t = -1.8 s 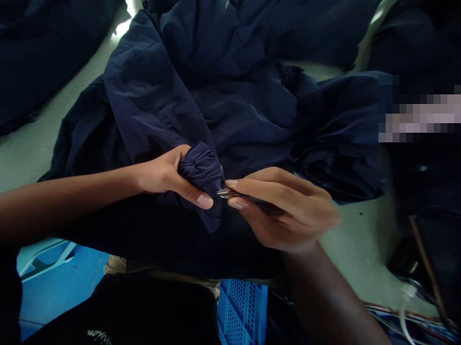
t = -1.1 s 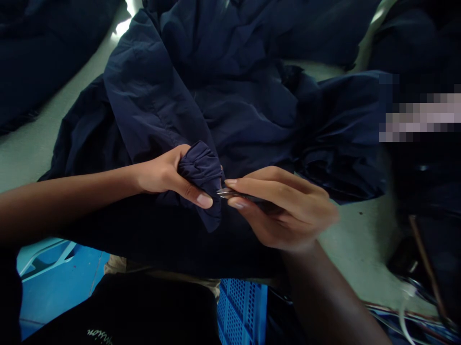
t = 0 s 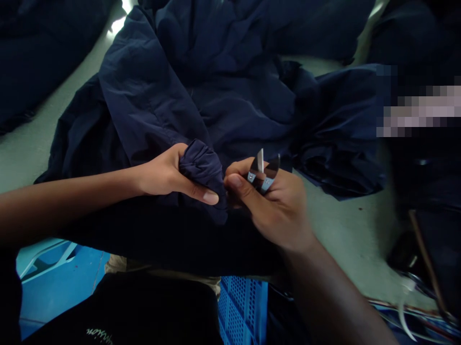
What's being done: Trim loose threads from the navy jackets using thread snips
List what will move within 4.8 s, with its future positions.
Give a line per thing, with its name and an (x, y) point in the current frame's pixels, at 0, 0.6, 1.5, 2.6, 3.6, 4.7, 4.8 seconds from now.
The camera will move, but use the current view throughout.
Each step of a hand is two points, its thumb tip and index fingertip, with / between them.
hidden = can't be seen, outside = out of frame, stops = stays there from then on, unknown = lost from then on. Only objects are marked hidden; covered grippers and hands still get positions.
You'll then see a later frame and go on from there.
thread snips: (262, 178) (265, 188) (259, 195) (254, 201) (244, 185) (234, 194) (234, 194)
left hand: (222, 211)/(209, 191) (220, 216)/(204, 192) (221, 210)/(201, 192) (219, 210)/(204, 194) (211, 203)/(214, 191) (207, 212)/(209, 194) (206, 214)/(208, 195)
right hand: (224, 176)/(226, 187) (229, 181)/(223, 184) (232, 189)/(233, 192) (226, 193)/(231, 199) (229, 193)/(228, 180) (219, 206)/(218, 189) (219, 204)/(218, 189)

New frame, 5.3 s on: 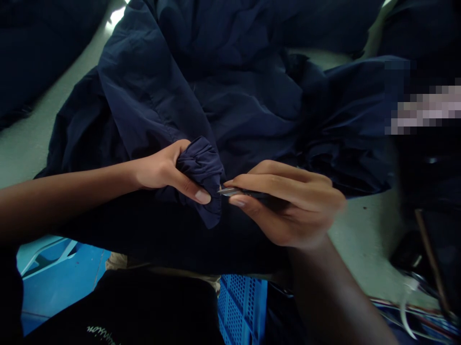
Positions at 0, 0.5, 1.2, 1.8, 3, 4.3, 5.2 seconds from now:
thread snips: (241, 193) (243, 192) (238, 195) (238, 195) (262, 193) (272, 203) (272, 206)
left hand: (208, 211)/(212, 193) (212, 211)/(212, 193) (208, 215)/(211, 192) (207, 212)/(211, 192) (221, 206)/(214, 190) (219, 206)/(218, 190) (217, 205)/(215, 193)
right hand: (225, 198)/(225, 189) (228, 196)/(226, 186) (225, 198)/(225, 190) (225, 198)/(224, 191) (219, 187)/(233, 193) (225, 188)/(225, 189) (229, 188)/(227, 192)

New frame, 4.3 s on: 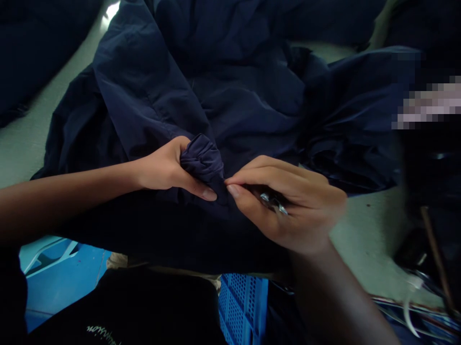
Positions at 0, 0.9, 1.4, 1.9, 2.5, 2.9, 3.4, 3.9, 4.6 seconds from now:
thread snips: (272, 202) (272, 205) (259, 214) (275, 208) (295, 184) (285, 198) (275, 214) (284, 201) hidden
left hand: (218, 205)/(217, 189) (216, 205)/(214, 192) (216, 206)/(211, 191) (217, 206)/(214, 192) (215, 203)/(226, 189) (218, 200)/(228, 186) (224, 195)/(216, 182) (219, 195)/(221, 180) (223, 213)/(220, 193)
right hand: (224, 186)/(224, 188) (228, 187)/(227, 191) (228, 189)/(226, 193) (232, 186)/(235, 192) (253, 165)/(250, 169) unknown

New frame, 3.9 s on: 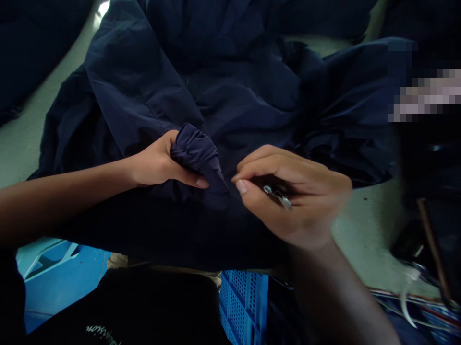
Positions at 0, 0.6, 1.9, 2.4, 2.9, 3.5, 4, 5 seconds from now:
navy jacket: (205, 122) (205, 124) (202, 125) (202, 131) (199, 138) (220, 144) (207, 139) (197, 140)
thread snips: (277, 196) hidden (279, 160) (308, 134) (302, 168) (257, 183) (313, 162) (316, 164)
left hand: (214, 193)/(216, 177) (218, 210)/(215, 190) (215, 196)/(229, 183) (215, 174)/(225, 160) (201, 215)/(210, 178) (188, 177)/(191, 175) (172, 161)/(192, 160) (180, 164)/(202, 173)

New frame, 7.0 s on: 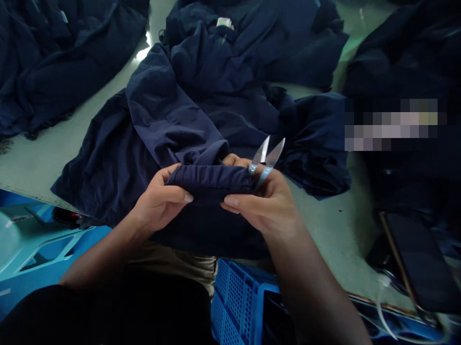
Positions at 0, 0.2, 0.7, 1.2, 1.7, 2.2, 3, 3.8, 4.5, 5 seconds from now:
thread snips: (262, 167) (248, 175) (253, 198) (257, 189) (249, 208) (249, 179) (232, 193) stops
left hand: (193, 199)/(193, 184) (193, 195)/(190, 180) (197, 190)/(184, 184) (190, 184)/(164, 152) (216, 201)/(225, 196) (204, 190)/(207, 187) (207, 190)/(210, 190) stops
right hand: (221, 199)/(237, 195) (214, 185)/(224, 160) (224, 181)/(222, 178) (224, 176)/(222, 176) (210, 201)/(208, 200) (233, 183)/(233, 173) (220, 194)/(219, 189) stops

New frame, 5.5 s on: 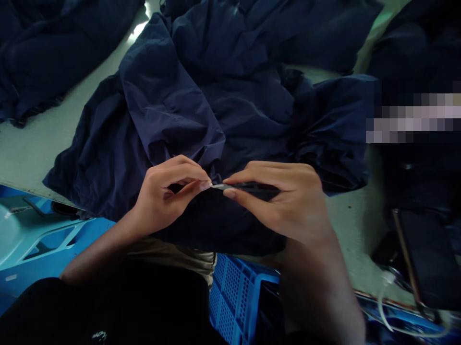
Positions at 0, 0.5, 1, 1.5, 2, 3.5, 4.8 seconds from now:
navy jacket: (207, 131) (205, 132) (204, 132) (206, 135) (214, 136) (202, 143) (205, 155)
thread snips: (238, 187) (250, 167) (243, 172) (247, 181) (260, 189) (344, 135) (267, 252)
left hand: (208, 184)/(213, 185) (188, 168)/(197, 184) (190, 217)/(195, 205) (183, 210)/(170, 204) (172, 183)/(157, 204) (195, 179)/(181, 182) (181, 182)/(189, 171)
right hand: (225, 186)/(226, 187) (235, 166)/(237, 164) (216, 188)/(220, 173) (217, 192)/(237, 194) (229, 177)/(241, 176) (309, 138)/(310, 140) (234, 227)/(236, 218)

